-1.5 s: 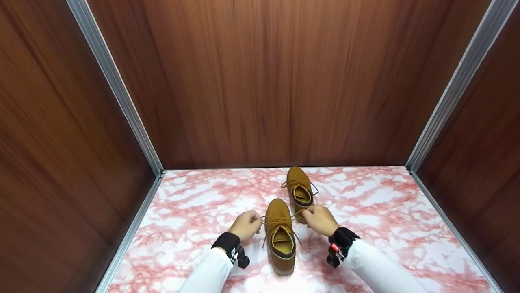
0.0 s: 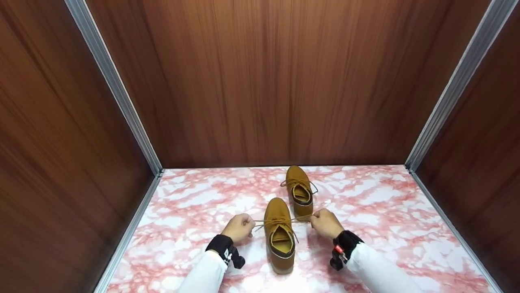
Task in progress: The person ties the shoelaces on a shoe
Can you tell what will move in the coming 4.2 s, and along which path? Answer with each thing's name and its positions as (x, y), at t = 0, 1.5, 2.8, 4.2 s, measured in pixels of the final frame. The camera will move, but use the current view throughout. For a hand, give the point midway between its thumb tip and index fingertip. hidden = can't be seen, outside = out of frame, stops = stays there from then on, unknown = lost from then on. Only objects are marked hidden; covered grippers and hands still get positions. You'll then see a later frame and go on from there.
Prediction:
tan lace-up shoe: (279, 235) (279, 235) (279, 235) (263, 199)
left hand: (258, 223) (259, 228) (275, 239) (263, 208)
right hand: (317, 220) (310, 222) (295, 243) (274, 208)

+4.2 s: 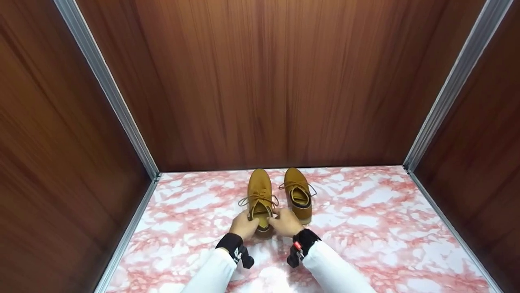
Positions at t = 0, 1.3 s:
right hand: (272, 212) (277, 202)

